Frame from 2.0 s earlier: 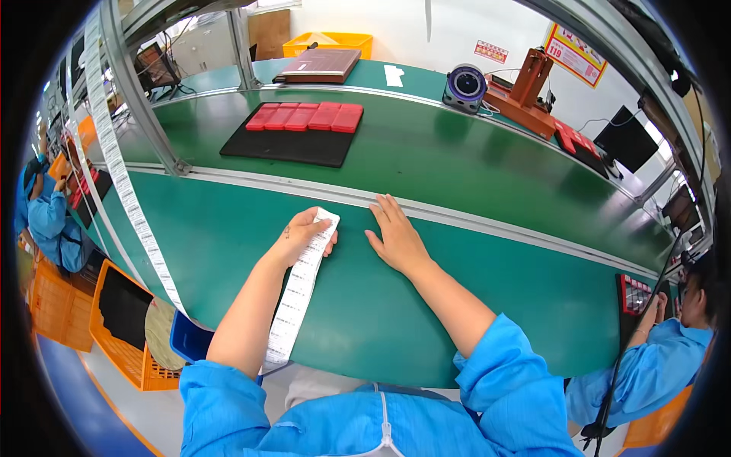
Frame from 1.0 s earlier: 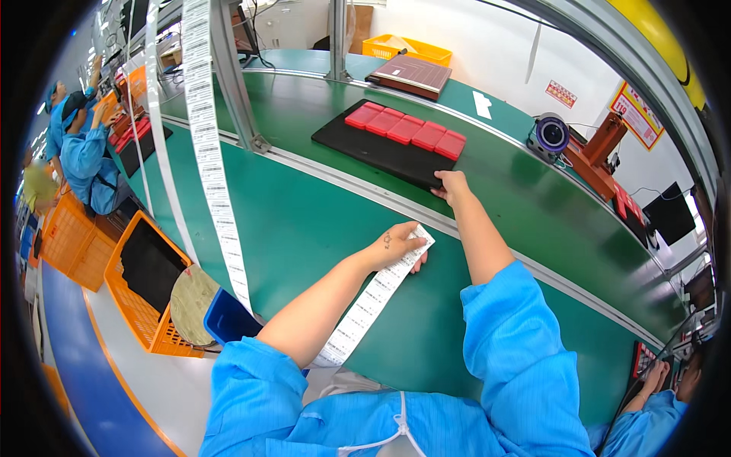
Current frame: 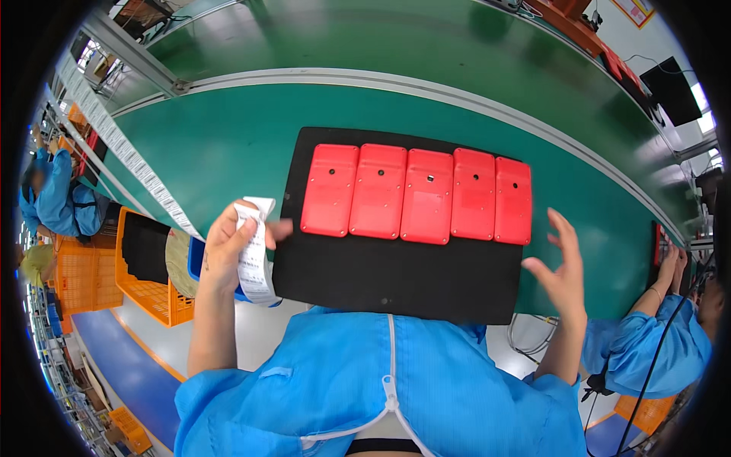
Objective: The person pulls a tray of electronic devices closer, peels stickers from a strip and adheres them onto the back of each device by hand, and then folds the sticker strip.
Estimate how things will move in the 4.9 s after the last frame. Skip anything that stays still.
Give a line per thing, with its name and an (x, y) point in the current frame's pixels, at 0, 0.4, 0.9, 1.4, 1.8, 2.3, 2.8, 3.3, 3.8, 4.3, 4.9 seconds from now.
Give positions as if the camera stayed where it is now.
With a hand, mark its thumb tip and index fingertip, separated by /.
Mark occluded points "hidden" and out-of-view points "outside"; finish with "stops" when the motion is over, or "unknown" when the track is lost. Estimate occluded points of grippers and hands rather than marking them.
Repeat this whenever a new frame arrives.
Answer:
red electronic device: (329, 190) (329, 196) (313, 243) (350, 221) stops
red electronic device: (378, 192) (377, 198) (363, 249) (400, 224) stops
red electronic device: (427, 197) (426, 206) (414, 256) (449, 229) stops
red electronic device: (473, 194) (473, 202) (464, 255) (487, 231) (493, 240) (491, 234) stops
red electronic device: (513, 201) (512, 206) (504, 261) (521, 239) (530, 243) (527, 237) stops
white sticker strip: (254, 246) (294, 233) (280, 266) (260, 235) (214, 264) (327, 268) (321, 278) (290, 260) (292, 254) (290, 255) (328, 276)
white barcode sticker: hidden hidden hidden hidden hidden (331, 258) (370, 205) (350, 238) (349, 238) (347, 238) (348, 232)
left hand: (253, 218)/(260, 216) (301, 221)/(302, 220) (279, 269)/(279, 264) (247, 213)/(250, 194) (199, 282)/(206, 262) (335, 263)/(342, 268) (326, 284)/(333, 276) (293, 255)/(300, 244) (289, 243)/(301, 239) (287, 242)/(299, 239) (325, 272)/(332, 271)
right hand: (525, 262)/(553, 215) (492, 253)/(525, 191) (467, 314)/(513, 251) (491, 283)/(529, 199) (493, 291)/(496, 206) (347, 267)/(348, 248) (393, 208)/(397, 202) (370, 233)/(374, 232) (368, 234)/(374, 234) (364, 233)/(372, 236) (351, 271)/(360, 257)

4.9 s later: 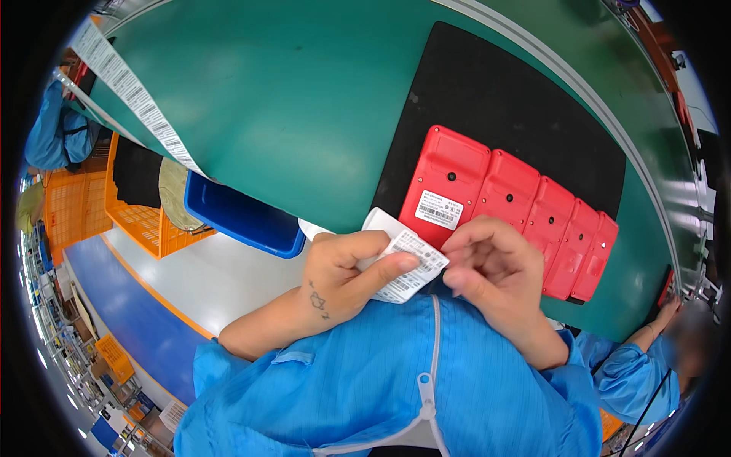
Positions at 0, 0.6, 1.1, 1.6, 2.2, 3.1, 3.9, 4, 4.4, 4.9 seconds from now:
white sticker strip: (404, 262) (437, 269) (435, 260) (434, 263) (473, 275) (489, 268) (494, 262) (492, 264) (488, 269) (503, 280)
white barcode sticker: (420, 257) (502, 228) (498, 227) (493, 225) (505, 222) stops
white barcode sticker: hidden hidden hidden hidden (493, 276) (539, 238) (539, 241) (537, 241) (536, 238) (554, 245)
left hand: (405, 258)/(408, 253) (455, 289)/(461, 286) (441, 262)/(456, 253) (443, 254)/(452, 247) (489, 260)/(484, 272) (500, 282)/(506, 268) (500, 264)/(505, 258) (499, 262)/(503, 257) (502, 259)/(497, 260) (524, 275)/(515, 273)
right hand: (445, 264)/(458, 247) (517, 222)/(516, 221) (511, 222)/(510, 225) (505, 219)/(508, 224) (506, 281)/(516, 265) (550, 232)/(550, 233) (551, 234)/(550, 237) (547, 234)/(547, 236) (542, 235)/(548, 240) (537, 285)/(543, 275)

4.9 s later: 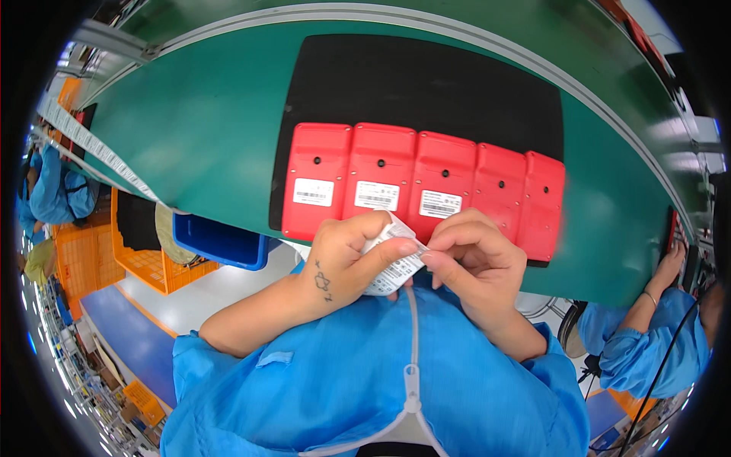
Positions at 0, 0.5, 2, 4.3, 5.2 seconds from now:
white sticker strip: (393, 256) (395, 264) (409, 248) (385, 231) (367, 284)
white barcode sticker: (408, 246) (499, 220) (492, 215) stops
white barcode sticker: hidden hidden (421, 237) (527, 216) (538, 219)
left hand: (412, 247)/(413, 248) (414, 266)/(421, 255) (426, 240)/(420, 245) (392, 228)/(398, 229) (356, 320)/(357, 319)
right hand: (430, 256)/(435, 243) (509, 210)/(513, 212) (450, 256)/(459, 232) (537, 206)/(540, 207) (400, 280)/(412, 250)

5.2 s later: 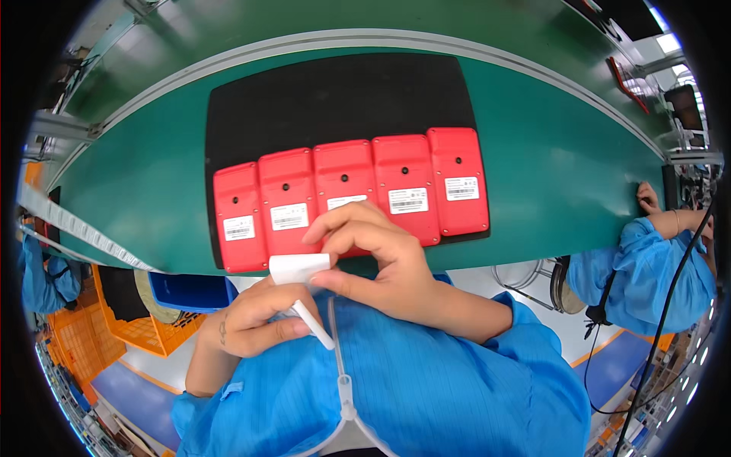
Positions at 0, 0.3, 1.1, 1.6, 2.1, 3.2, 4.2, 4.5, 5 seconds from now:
white sticker strip: (303, 291) (128, 293) (313, 267) (323, 254) (315, 247) (333, 252) (320, 248) (321, 253) (334, 248)
left hand: (302, 327)/(307, 326) (120, 295)/(100, 241) (312, 242)/(318, 246) (339, 252)/(343, 236) (313, 231)/(323, 231) (347, 242)/(352, 233) (321, 232)/(333, 227) (329, 230)/(341, 235) (348, 248)/(355, 244)
right hand: (332, 281)/(333, 251) (330, 262)/(340, 266) (338, 252)/(339, 237) (484, 179)/(486, 178) (474, 183)/(477, 181) (379, 215)/(385, 205) (427, 194)/(433, 197) (441, 194)/(454, 194) (367, 225)/(371, 212)

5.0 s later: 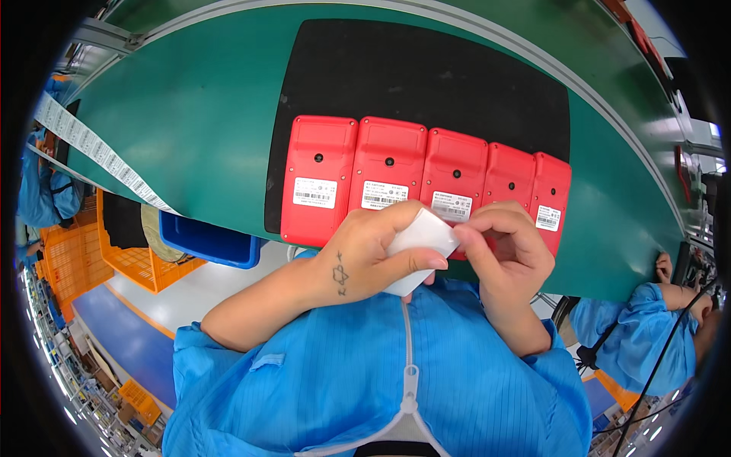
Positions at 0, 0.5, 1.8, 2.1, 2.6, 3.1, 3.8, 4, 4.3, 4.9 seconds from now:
white sticker strip: (420, 244) (357, 250) (338, 256) (328, 266) (287, 242) (288, 232) (310, 247) (305, 243) (289, 246) (240, 202)
left hand: (441, 251)/(441, 245) (373, 259)/(378, 239) (353, 254)/(359, 249) (336, 274)/(342, 266) (296, 238)/(306, 218) (281, 220)/(305, 210) (314, 233)/(328, 236) (316, 230)/(330, 230) (294, 241)/(308, 230) (240, 186)/(250, 187)
right hand: (463, 230)/(473, 219) (468, 201)/(472, 203) (370, 265)/(378, 240) (420, 189)/(428, 183) unknown

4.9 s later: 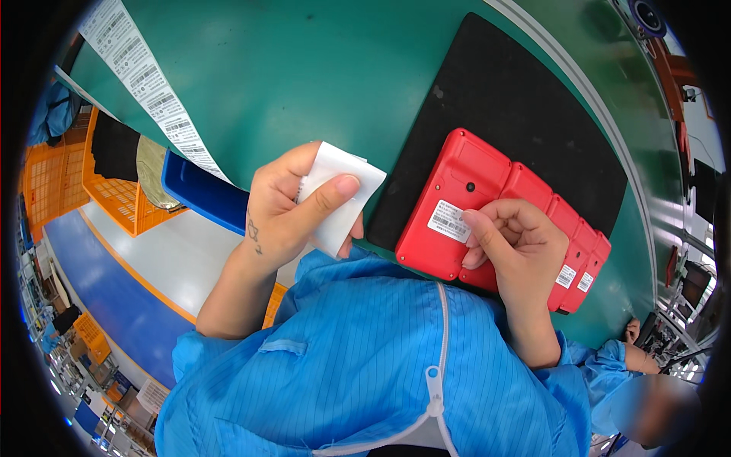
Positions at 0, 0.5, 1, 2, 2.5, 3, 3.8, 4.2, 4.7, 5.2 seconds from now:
white sticker strip: (339, 195) (340, 196) (338, 192) hidden (111, 280) (83, 305) (96, 371) (100, 280) (113, 279) (85, 303)
left hand: (349, 177)/(355, 178) (352, 176)/(359, 175) (353, 167)/(365, 165) unknown
right hand: (476, 217)/(479, 217) (471, 214)/(476, 217) (496, 231)/(508, 227) (563, 232)/(570, 232) (548, 220)/(543, 150) (101, 234)/(110, 220) (91, 390)/(78, 377) unknown

